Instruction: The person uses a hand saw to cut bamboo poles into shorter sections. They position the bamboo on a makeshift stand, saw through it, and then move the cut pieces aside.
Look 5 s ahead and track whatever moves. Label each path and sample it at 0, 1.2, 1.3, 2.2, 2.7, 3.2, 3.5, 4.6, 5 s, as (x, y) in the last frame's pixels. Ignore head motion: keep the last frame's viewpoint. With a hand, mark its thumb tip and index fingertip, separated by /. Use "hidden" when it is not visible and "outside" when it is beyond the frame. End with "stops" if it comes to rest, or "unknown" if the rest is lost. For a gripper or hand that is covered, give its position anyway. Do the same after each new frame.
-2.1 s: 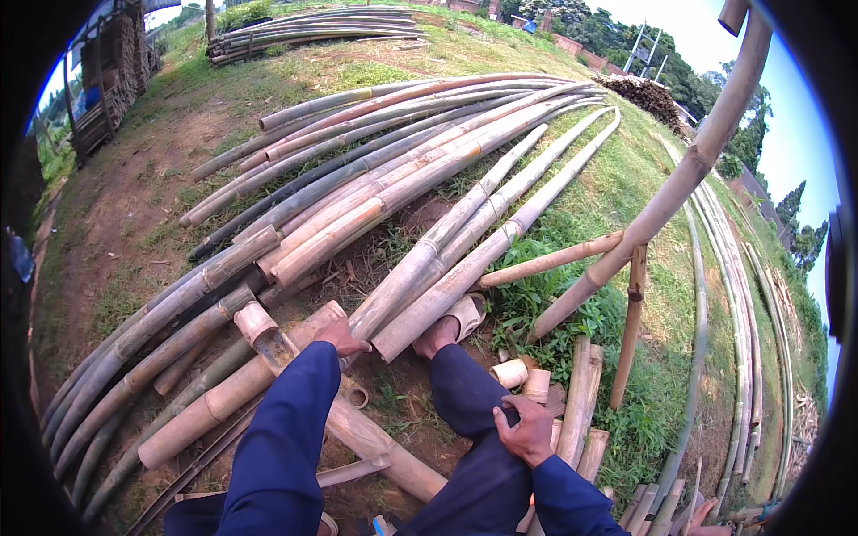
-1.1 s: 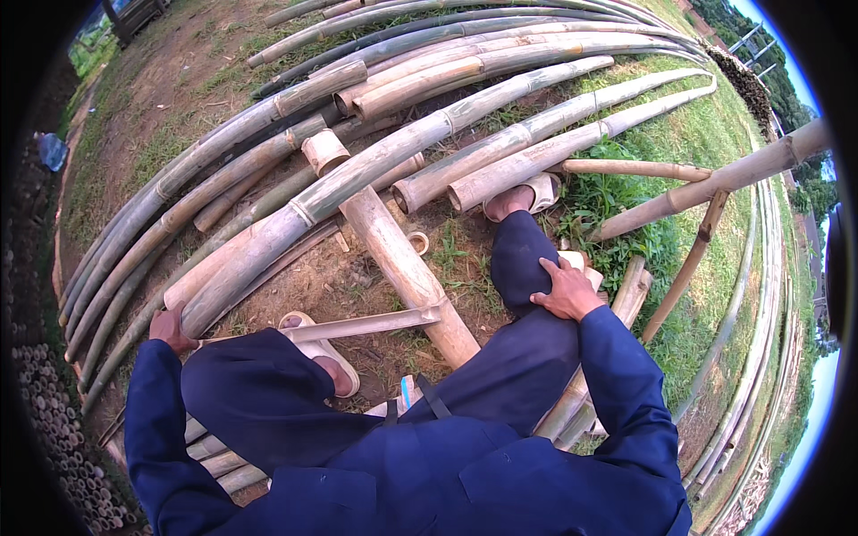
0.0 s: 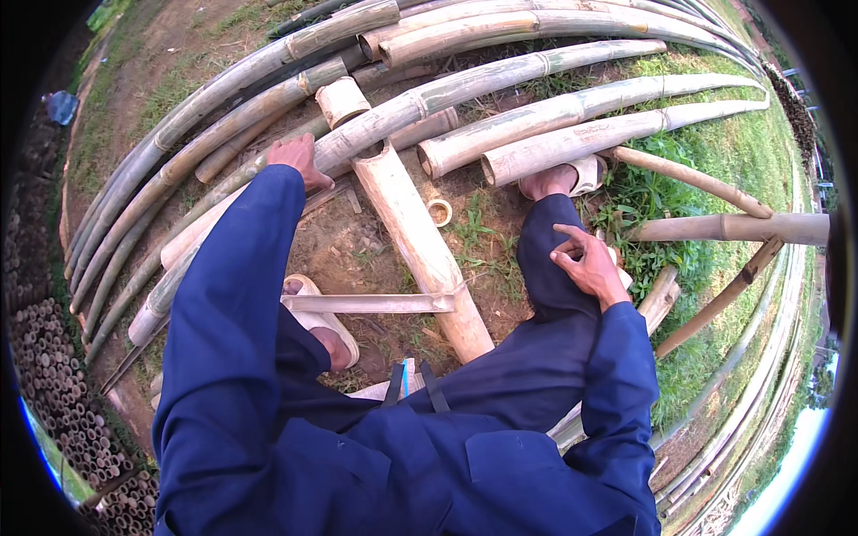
long grey-green bamboo pole: (328, 153) (370, 133) (356, 139) (246, 239) (237, 240) (243, 245) (238, 260) (227, 316) (227, 316)
long thin split bamboo strip: (134, 356) (134, 356) (134, 356) (134, 356) (134, 356) (134, 356) (134, 356) (166, 309) (147, 344)
left hand: (331, 182)/(306, 143) (367, 160)/(353, 128) (349, 168)/(336, 134) (194, 302)/(177, 276) (220, 313)/(202, 311) (219, 321)/(198, 314) (188, 319)/(173, 312) (240, 264)/(226, 245) (204, 315)/(165, 290)
right hand: (554, 255)/(557, 226) (561, 276)/(567, 243) (559, 274)/(565, 241) (450, 232)/(429, 201) (372, 161)/(348, 102) (359, 165)/(333, 136) (363, 172)/(340, 147) (282, 232)/(253, 203) (443, 125)/(440, 121)

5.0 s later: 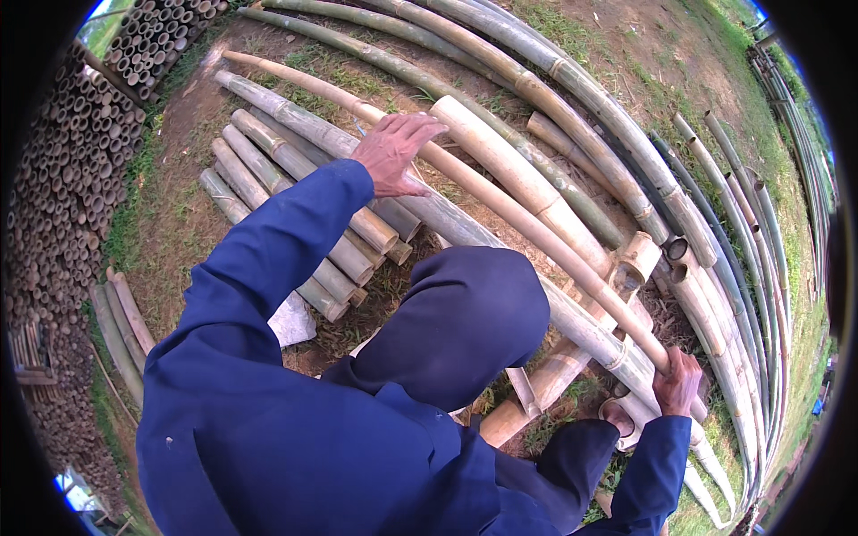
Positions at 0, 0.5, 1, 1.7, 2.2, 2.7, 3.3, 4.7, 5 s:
long thin split bamboo strip: (436, 157) (447, 180) (419, 186) (431, 183) (447, 193) (522, 255) (535, 269) (439, 197) (450, 205)
left hand: (428, 188)/(446, 132) (419, 180)/(421, 159) (374, 170)/(382, 146) (374, 154)/(379, 134) (389, 168)/(394, 140) (488, 272)/(527, 235) (504, 288)/(536, 244) (507, 262)/(524, 250) (450, 190)/(426, 177)
right hand: (663, 361)/(667, 361) (664, 435)/(686, 412) (650, 394)/(669, 373) (643, 382)/(661, 364) (637, 370)/(653, 354) (611, 351)/(627, 337) (605, 349)/(618, 335) (613, 375)/(633, 349) (612, 379)/(636, 349)

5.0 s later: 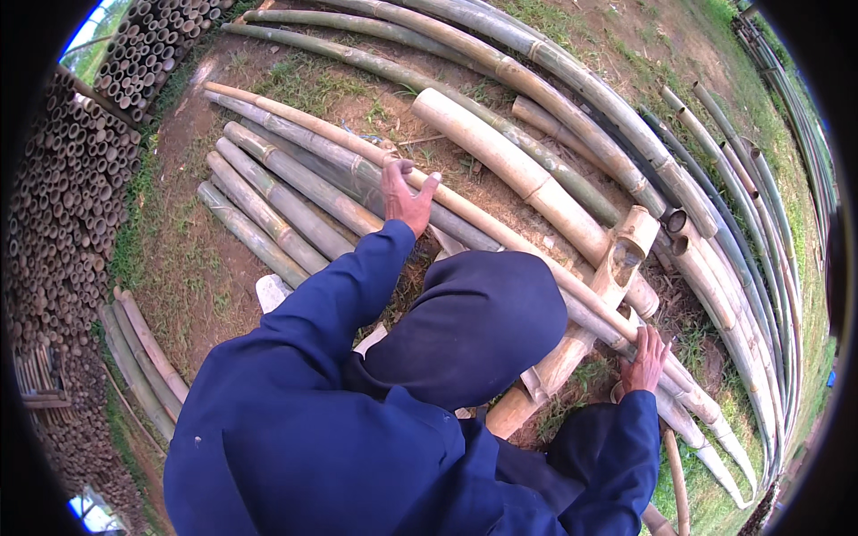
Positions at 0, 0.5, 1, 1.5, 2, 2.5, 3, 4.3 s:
long grey-green bamboo pole: (442, 221) (432, 216) (459, 181) (501, 208) (457, 203) (450, 202) (578, 293) (578, 293)
long thin split bamboo strip: (442, 196) (438, 196) (456, 161) (495, 187) (444, 149) (435, 167) (438, 167) (559, 249)
left hand: (439, 180)/(415, 170) (427, 177)/(411, 196) (351, 90)/(353, 103) (496, 209)/(502, 174) (495, 203)/(482, 174) (478, 217)/(466, 187) (493, 227)/(481, 196) (549, 285)/(573, 244)
right hand: (620, 361)/(642, 328) (625, 363)/(640, 330) (571, 285)/(585, 248) (555, 258)/(564, 226) (599, 301)/(608, 286) (585, 308)/(599, 292) (598, 316)/(612, 298) (616, 508)/(628, 505)

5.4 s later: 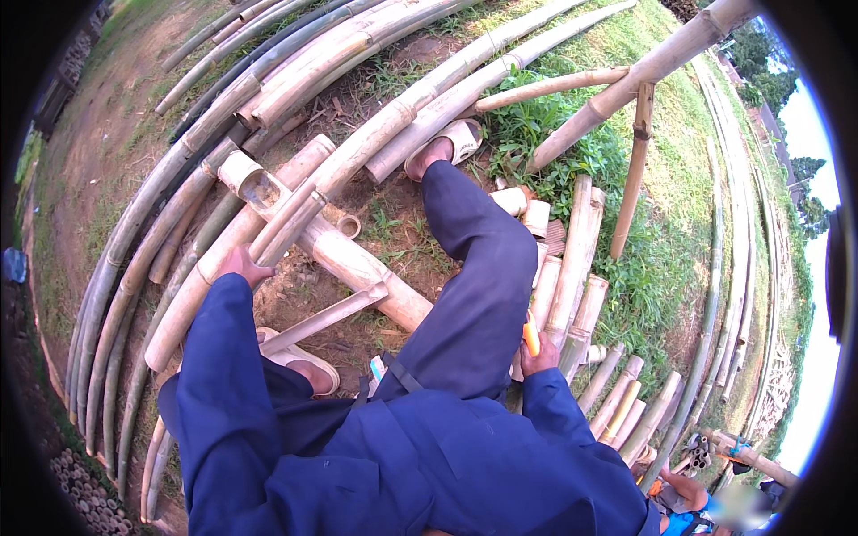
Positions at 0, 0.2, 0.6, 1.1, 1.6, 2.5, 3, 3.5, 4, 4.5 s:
long grey-green bamboo pole: (261, 264) (261, 264) (261, 264) (261, 264) (261, 264) (261, 264) (268, 289) (253, 299) stops
long thin split bamboo strip: (249, 257) (245, 260) (240, 273) (234, 282) (237, 279) (233, 289) (211, 294) (192, 301) stops
hand saw with orange handle: (531, 332) (562, 309) (475, 196) (365, 213) (345, 196) (399, 244) (327, 181) (331, 181) (405, 254) (411, 259)
left hand: (274, 272)/(251, 251) (277, 269)/(256, 252) (281, 270)/(260, 252) (278, 273)/(259, 253) (278, 273)/(259, 253) (283, 276)/(261, 255) (262, 247)/(245, 245) (293, 240)/(263, 220) (300, 254)/(276, 235) (298, 252)/(274, 234)
right hand: (523, 343)/(530, 334) (568, 365)/(573, 359) (514, 284)/(517, 269) (403, 265)/(410, 258) (384, 254)/(391, 248) (441, 301)/(436, 283) (369, 231)/(365, 219) (372, 232)/(370, 222) (446, 303)/(436, 282) (453, 308)/(445, 291)

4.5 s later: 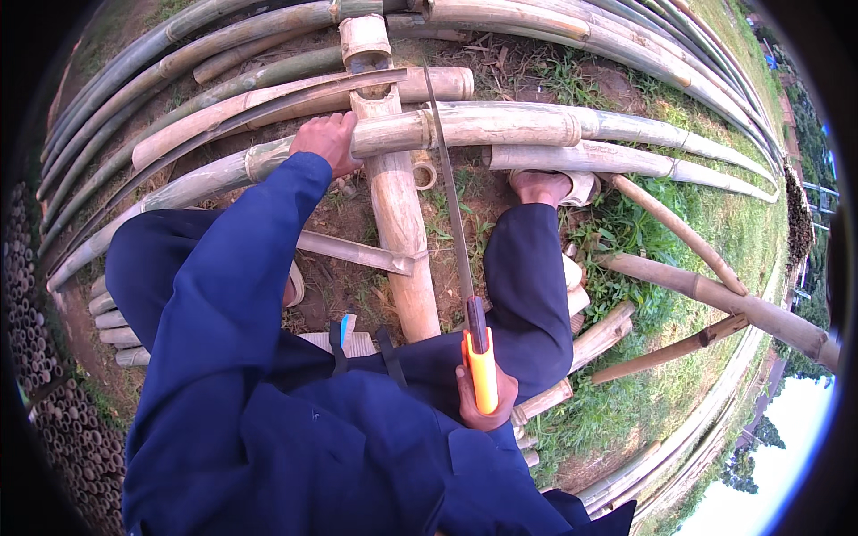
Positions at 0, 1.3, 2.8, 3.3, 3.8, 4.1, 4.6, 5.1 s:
hand saw with orange handle: (464, 275) (459, 151) (456, 176) (485, 180) (496, 184) (493, 181) (457, 172) (430, 142)
small striped stool with blue band: (345, 340) (345, 340) (345, 340) (345, 340) (352, 356) (382, 352) stops
left hand: (356, 160)/(347, 124) (367, 152)/(361, 120) (205, 308)/(206, 299) (224, 362)/(224, 359) (227, 369)/(226, 366) (230, 361)/(228, 356) (236, 316)/(234, 306) (206, 106)/(206, 72)
right hand: (463, 349)/(469, 330) (463, 228)/(466, 237) (464, 267)/(480, 267) (475, 286)/(484, 281) (481, 291)/(492, 286) (482, 288)/(487, 288) (464, 262)/(474, 265) (419, 221)/(434, 215)

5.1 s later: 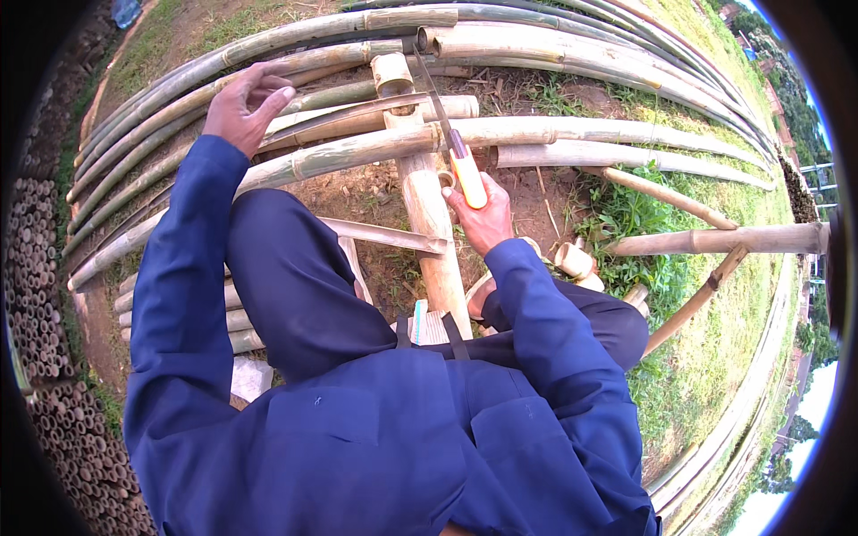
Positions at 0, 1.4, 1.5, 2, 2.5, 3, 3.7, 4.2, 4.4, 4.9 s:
long grey-green bamboo pole: (295, 166) (312, 163) (310, 166) (314, 173) (300, 168) (297, 170) (311, 163) stops
hand saw with orange handle: (448, 131) (472, 222) (475, 231) (472, 213) (445, 138) (458, 206) (468, 206) (466, 206) (460, 177) (465, 193)
left hand: (288, 90)/(285, 69) (370, 173)/(359, 143) (367, 175)/(357, 145) (380, 184)/(369, 150) (376, 160)/(360, 139) (374, 142)/(348, 154) (379, 136)/(350, 155) (380, 136)/(351, 154) (377, 136)/(348, 151) (374, 127)/(349, 143)
right hand: (445, 192)/(456, 189) (481, 302)/(485, 274) (483, 311)/(487, 287) (474, 290)/(480, 270) (446, 208)/(455, 199) (464, 286)/(469, 276) (473, 279)/(476, 268) (468, 275)/(471, 267) (459, 240)/(464, 242) (467, 265)/(471, 260)

